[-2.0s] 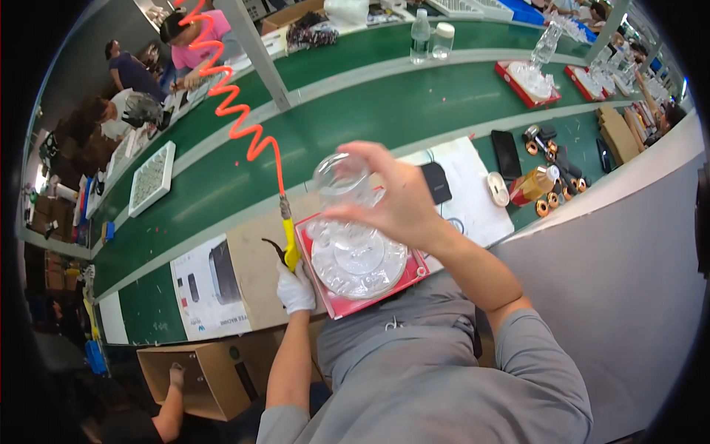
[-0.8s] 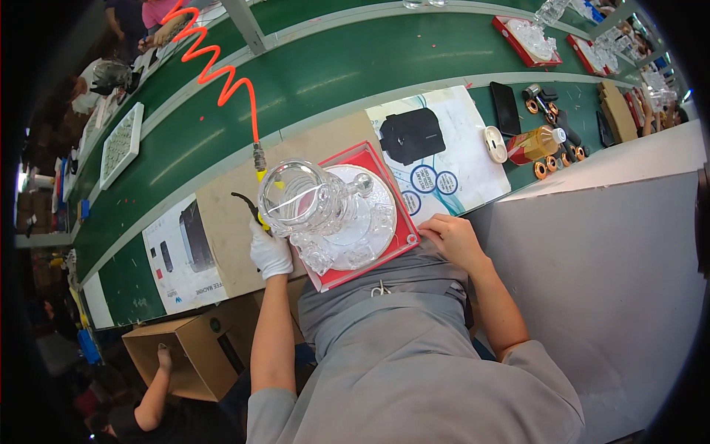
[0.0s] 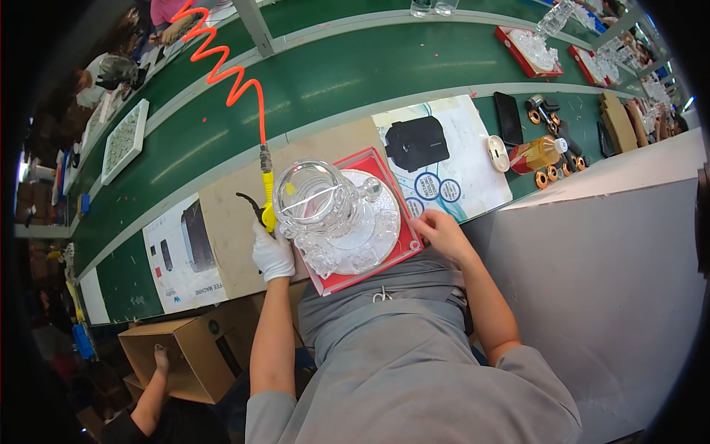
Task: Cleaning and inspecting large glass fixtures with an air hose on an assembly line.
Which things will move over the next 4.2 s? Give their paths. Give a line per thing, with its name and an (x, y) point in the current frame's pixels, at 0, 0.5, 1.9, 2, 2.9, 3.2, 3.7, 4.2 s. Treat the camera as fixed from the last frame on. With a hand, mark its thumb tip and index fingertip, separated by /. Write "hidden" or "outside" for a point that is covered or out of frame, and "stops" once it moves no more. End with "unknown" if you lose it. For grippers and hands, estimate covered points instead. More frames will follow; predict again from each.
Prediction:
left hand: (278, 225)/(260, 218) (279, 220)/(262, 219) (278, 231)/(273, 238) (278, 232)/(273, 239) (280, 224)/(266, 225) stops
right hand: (410, 224)/(421, 230) (390, 181)/(400, 187) (477, 284)/(479, 286) (479, 286)/(481, 288) (405, 210)/(412, 212) (407, 209)/(414, 208) (411, 204)/(417, 207) (407, 217)/(406, 212)

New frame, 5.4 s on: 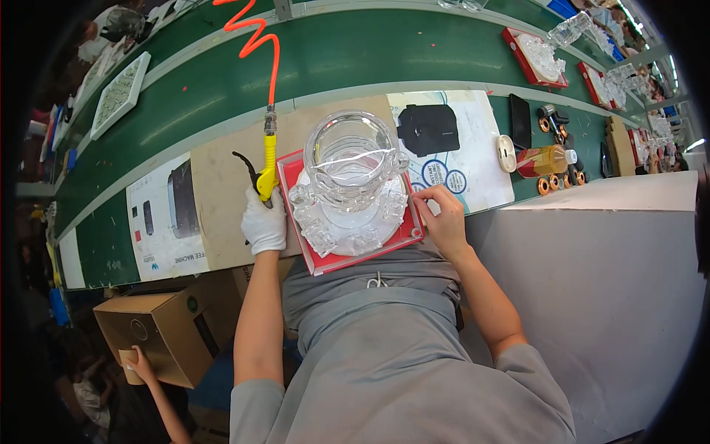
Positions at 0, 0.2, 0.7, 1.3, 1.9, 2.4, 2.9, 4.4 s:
yellow air gun with orange coiled hose: (268, 174) (269, 174) (268, 173) (266, 174) (267, 174) (255, 206) (461, 300) (417, 192)
left hand: (275, 190)/(257, 184) (276, 189)/(258, 184) (275, 189)/(258, 187) (275, 189)/(258, 188) (276, 189)/(258, 186) (264, 224)/(258, 215) (422, 323)/(411, 280) (387, 149)/(331, 113)
right hand: (420, 201)/(421, 198) (421, 205)/(422, 203) (440, 219)/(443, 213) (411, 194)/(414, 192) (471, 227)/(471, 231) (462, 318)/(466, 308) (531, 285)/(471, 188) (378, 175)/(366, 153)

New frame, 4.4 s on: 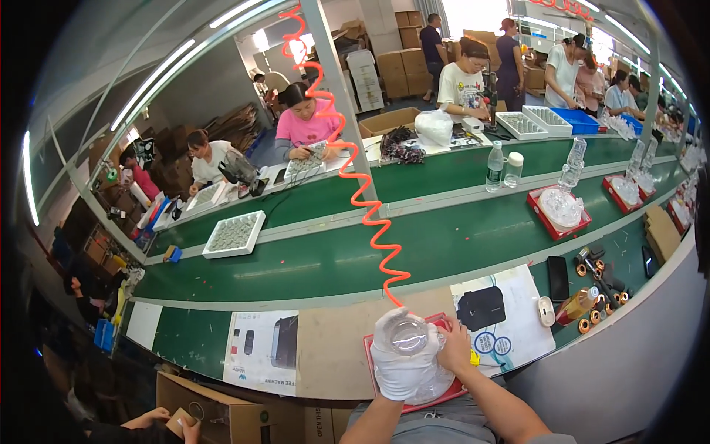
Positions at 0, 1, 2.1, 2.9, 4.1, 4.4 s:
yellow air gun with orange coiled hose: (473, 356) (475, 317) (473, 385) (441, 409) (453, 313) (445, 308)
left hand: (436, 330)/(406, 312) (437, 408)/(445, 397) (377, 391)/(372, 380) (382, 392)/(371, 377) stops
right hand: (443, 346)/(435, 330) (468, 323)/(480, 305) (459, 371)/(462, 361) (437, 386)/(430, 384) (461, 281)/(451, 284) (459, 274)/(447, 276)

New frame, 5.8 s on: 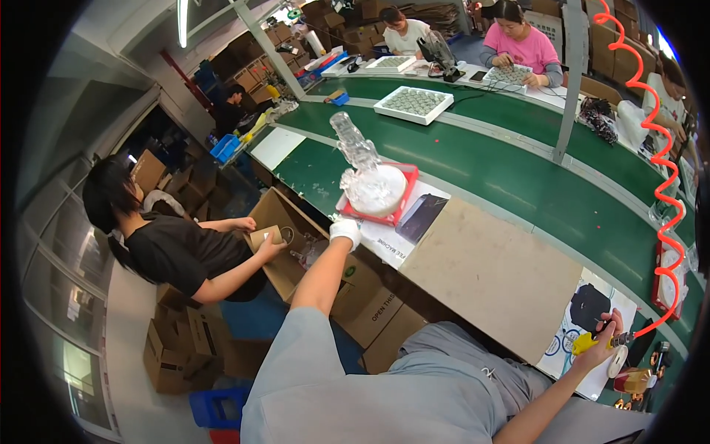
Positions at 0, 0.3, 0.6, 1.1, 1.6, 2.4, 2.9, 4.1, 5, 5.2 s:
clear glass fixture on a red square base: (374, 188) (356, 172) stops
left hand: (361, 230)/(357, 229) (393, 247)/(375, 232) (397, 249)/(374, 228) (399, 244)/(372, 228) (393, 241)/(372, 229) (378, 261)/(388, 264) (380, 252)/(384, 263) (370, 251)/(387, 253) (367, 234)/(373, 246) (368, 236)/(371, 249)

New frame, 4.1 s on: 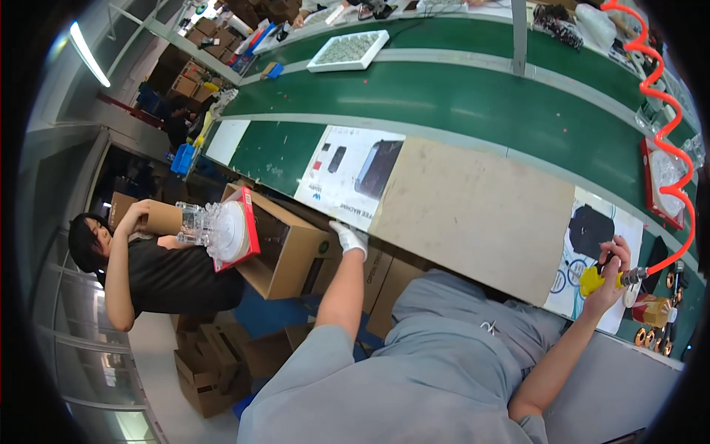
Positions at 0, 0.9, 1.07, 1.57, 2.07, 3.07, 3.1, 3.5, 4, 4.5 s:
yellow air gun with orange coiled hose: (597, 280) (595, 277) (594, 276) (593, 271) (596, 279) (592, 276) (592, 276) (595, 279) (593, 267) (550, 290)
left hand: (332, 221)/(352, 217) (324, 204)/(336, 214) (326, 207)/(335, 218) (334, 195)/(308, 204) (406, 193)/(382, 176) (527, 303)/(547, 273) (524, 304)/(545, 274) (492, 295)/(511, 260) (488, 252)/(508, 228) (455, 243)/(522, 231)
right hand: (614, 255)/(609, 245) (614, 254)/(607, 244) (613, 254)/(606, 245) (606, 247)/(604, 241) (615, 260)/(636, 247) (604, 253)/(615, 237) (604, 253)/(615, 237) (609, 257)/(618, 242) (604, 244)/(603, 233) (528, 275)/(540, 259)

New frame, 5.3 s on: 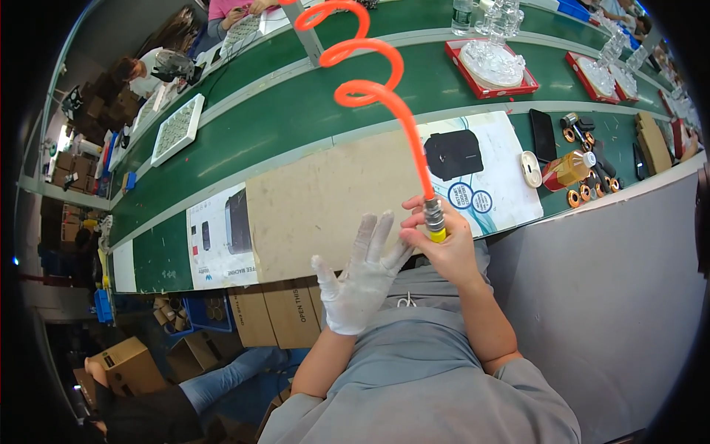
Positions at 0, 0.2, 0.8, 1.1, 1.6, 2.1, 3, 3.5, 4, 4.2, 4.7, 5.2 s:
yellow air gun with orange coiled hose: (437, 235) (432, 236) (430, 234) (424, 236) (386, 270) (386, 276) (393, 273) (385, 280) (438, 254) (496, 259) (416, 302) (383, 322)
left hand: (309, 257)/(371, 212) (327, 266)/(385, 216) (330, 266)/(376, 215) (369, 289)/(374, 221) (253, 243)/(282, 186) (265, 250)/(297, 184) (264, 251)/(292, 188) (262, 253)/(294, 188) (236, 252)/(262, 195) (243, 244)/(276, 189) (287, 228)/(329, 174) (253, 226)/(294, 134)
right hand: (403, 236)/(409, 229) (402, 231)/(408, 230) (400, 229)/(406, 227) (398, 230)/(403, 229) (361, 276)/(367, 272) (352, 281)/(353, 268) (367, 272)/(368, 270) (356, 279)/(359, 276) (415, 248)/(425, 247) (476, 255)/(490, 253) (398, 308)/(409, 291) (379, 321)/(382, 312)

